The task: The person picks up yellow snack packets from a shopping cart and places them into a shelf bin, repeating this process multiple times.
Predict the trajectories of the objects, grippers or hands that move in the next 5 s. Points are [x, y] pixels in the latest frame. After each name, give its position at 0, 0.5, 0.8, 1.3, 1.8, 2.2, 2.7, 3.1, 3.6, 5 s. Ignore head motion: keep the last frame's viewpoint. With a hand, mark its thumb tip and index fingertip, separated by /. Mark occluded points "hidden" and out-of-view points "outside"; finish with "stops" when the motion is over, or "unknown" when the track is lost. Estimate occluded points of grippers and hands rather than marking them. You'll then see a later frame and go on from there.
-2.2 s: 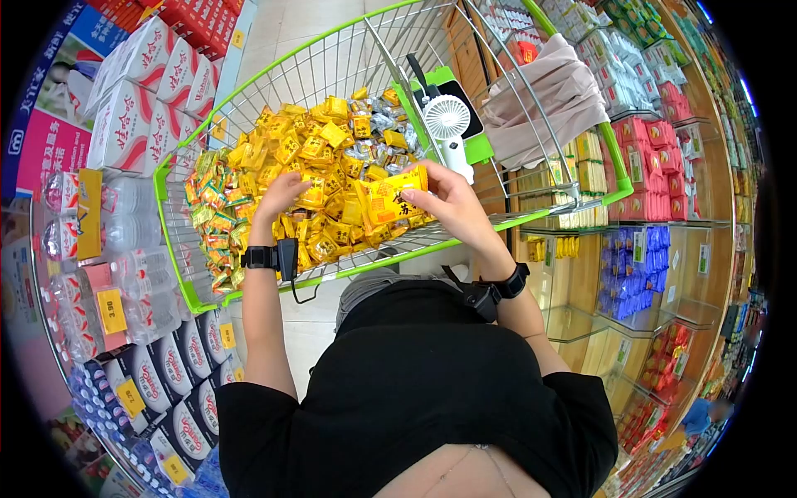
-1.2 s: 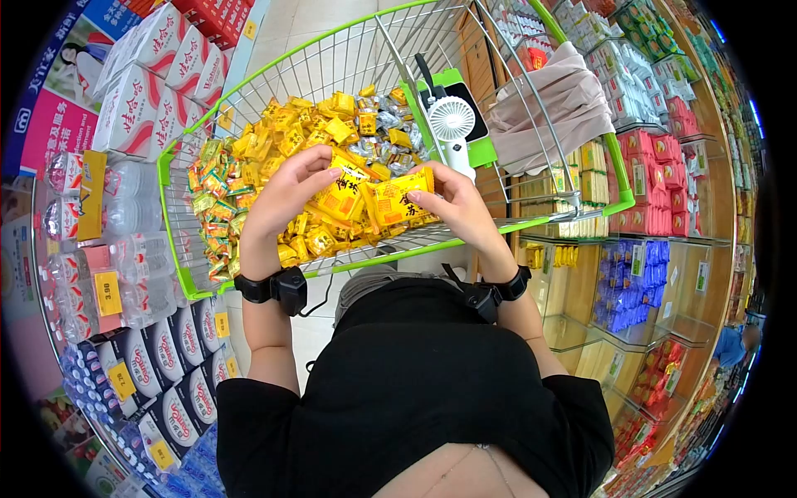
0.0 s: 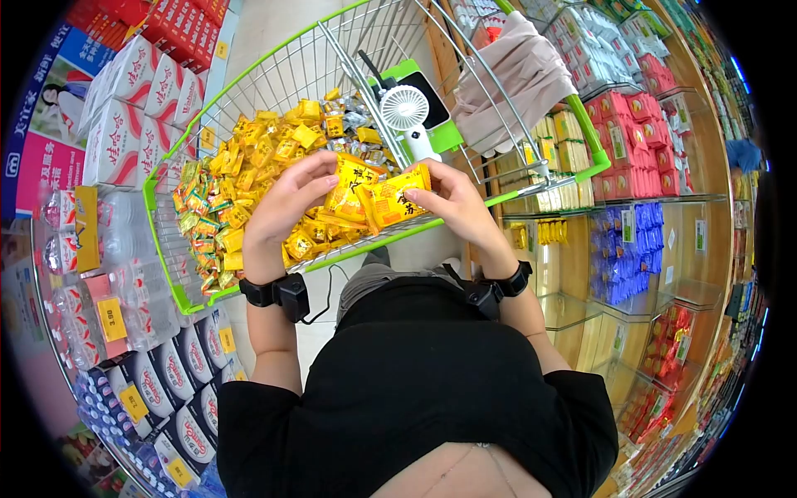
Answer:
yellow snack packet: [397, 198] [477, 225] [537, 245] [602, 285] [609, 291] [591, 269] [557, 253] [536, 252] [519, 256] [515, 253]
yellow snack packet: [352, 188] [470, 201] [533, 225] [605, 274] [615, 282] [596, 265] [561, 250] [540, 248] [524, 252] [519, 251]
left hand: [334, 175]/[338, 158] [458, 201]/[473, 179] [526, 225]/[534, 206] [596, 302]/[612, 262] [601, 292]/[616, 277] [585, 266]/[601, 261] [555, 251]/[568, 245] [535, 247]/[543, 242] [524, 241]/[523, 241] [534, 236]/[533, 239]
right hand: [408, 192]/[404, 180] [493, 226]/[496, 199] [551, 251]/[558, 230] [606, 294]/[616, 282] [612, 304]/[629, 293] [589, 283]/[603, 272] [556, 259]/[563, 251] [537, 257]/[540, 251] [521, 261]/[528, 253] [526, 252]/[521, 251]

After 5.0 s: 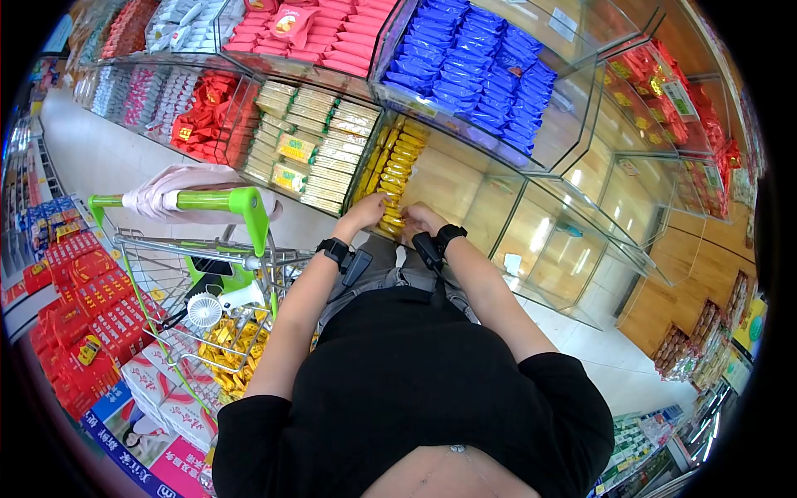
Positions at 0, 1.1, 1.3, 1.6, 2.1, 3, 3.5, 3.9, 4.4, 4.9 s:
left hand: [381, 202]/[388, 198] [382, 215]/[383, 215] [388, 218]/[387, 217] [387, 223]/[385, 216] [389, 214]/[390, 214] [367, 188]/[376, 182] [362, 193]/[369, 188] [356, 200]/[363, 194] [356, 206]/[362, 198] [368, 214]/[372, 204]
right hand: [401, 208]/[400, 208] [399, 204]/[396, 208] [405, 203]/[402, 208] [405, 202]/[403, 208] [398, 205]/[395, 211] [403, 185]/[393, 188] [408, 164]/[403, 164] [421, 148]/[419, 145] [388, 199]/[385, 203] [395, 207]/[399, 210]

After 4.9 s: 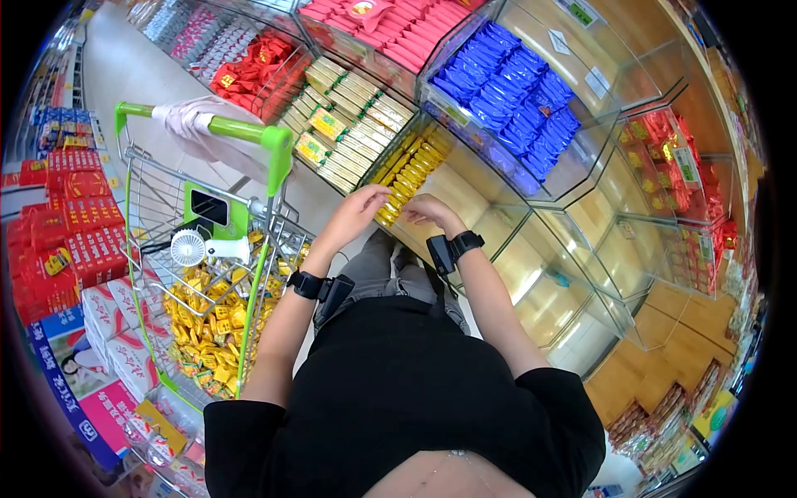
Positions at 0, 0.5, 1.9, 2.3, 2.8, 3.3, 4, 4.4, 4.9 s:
yellow snack packet: hidden hidden hidden hidden hidden hidden [215, 355] [196, 368] [185, 378]
left hand: [382, 196]/[388, 189] [363, 249]/[366, 239] [208, 344]/[210, 340] [221, 345]/[231, 351] [237, 343]/[246, 347] [242, 346]/[249, 347] [201, 354]/[209, 350] [182, 366]/[186, 362] [170, 377]/[174, 372]
right hand: [404, 205]/[406, 210] [385, 260]/[379, 260] [229, 357]/[235, 358] [208, 352]/[226, 355] [199, 347]/[207, 349] [199, 345]/[205, 347] [205, 348]/[209, 343] [191, 358]/[192, 350] [187, 368]/[185, 361]

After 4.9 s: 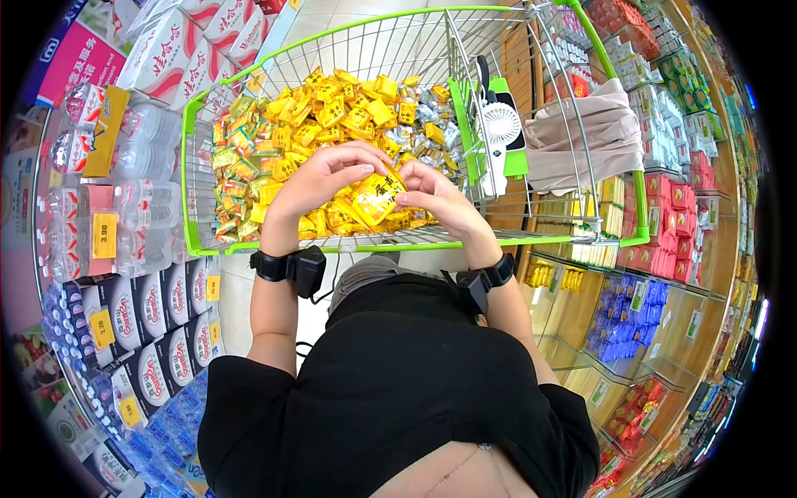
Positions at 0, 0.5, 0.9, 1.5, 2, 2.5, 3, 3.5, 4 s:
yellow snack packet: [376, 197] [380, 197] [380, 194] [390, 192] [401, 193] [413, 196] [408, 205] [414, 218] [461, 233]
yellow snack packet: hidden hidden hidden hidden hidden [360, 194] [364, 192] [368, 193] [449, 206]
left hand: [370, 170]/[383, 173] [345, 151]/[358, 152] [343, 198]/[339, 199] [343, 211]/[341, 205] [345, 216]/[341, 212] [351, 186]/[356, 184] [341, 178]/[354, 183] [346, 179]/[358, 187] [439, 201]/[442, 208]
right hand: [399, 194]/[402, 183] [400, 195]/[405, 185] [402, 193]/[406, 184] [412, 191]/[414, 182] [424, 193]/[426, 184] [436, 195]/[437, 186] [431, 202]/[432, 190] [436, 214]/[437, 201] [484, 237]/[487, 224]

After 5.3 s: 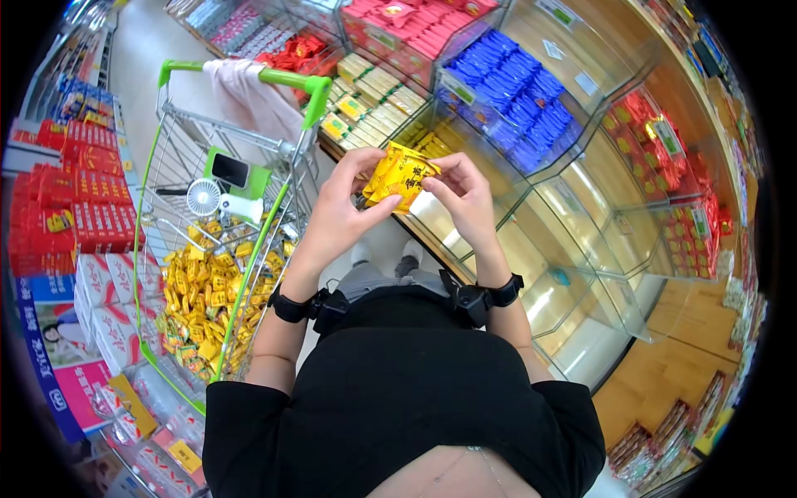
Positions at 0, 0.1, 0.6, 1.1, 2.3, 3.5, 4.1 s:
yellow snack packet: [405, 178] [423, 175] [465, 164] [458, 180] [462, 168] hidden [459, 178]
yellow snack packet: [385, 169] [402, 165] [462, 152] [461, 174] [464, 164] hidden [461, 170]
left hand: [398, 195]/[382, 154] [414, 188]/[404, 148] [457, 170]/[464, 138] [452, 181]/[462, 166] [457, 170]/[459, 172] stops
right hand: [426, 179]/[432, 164] [440, 176]/[448, 161] [477, 174]/[493, 158] [461, 187]/[467, 173] [464, 175]/[473, 169] [454, 177]/[464, 174] [456, 184]/[467, 179]

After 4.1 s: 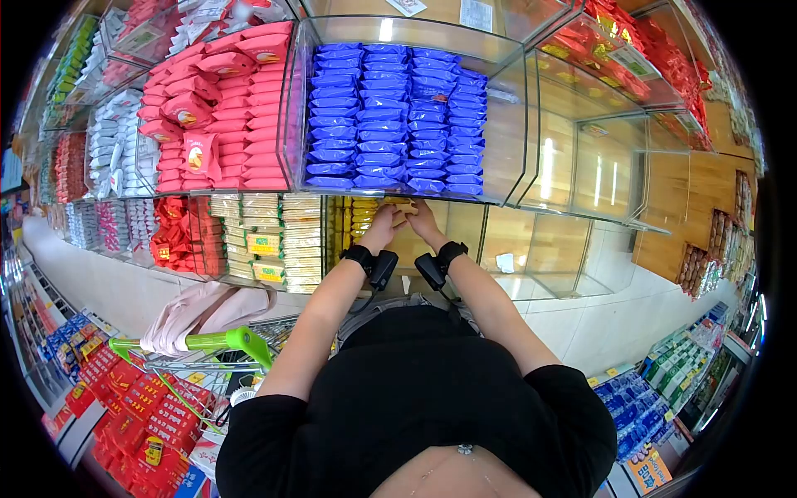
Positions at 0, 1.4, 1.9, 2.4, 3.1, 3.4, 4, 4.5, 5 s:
left hand: [394, 205]/[397, 199] [346, 300]/[356, 290] [357, 370]/[351, 363] [334, 405]/[327, 398] [310, 456]/[304, 453] [306, 447]/[305, 442] [299, 448]/[298, 445] [304, 440]/[306, 440] [303, 445]/[298, 445]
right hand: [405, 212]/[411, 194] [385, 293]/[374, 276] [374, 363]/[366, 363] [351, 405]/[342, 407] [325, 454]/[322, 454] [318, 457]/[317, 453] [308, 458]/[313, 453] stops

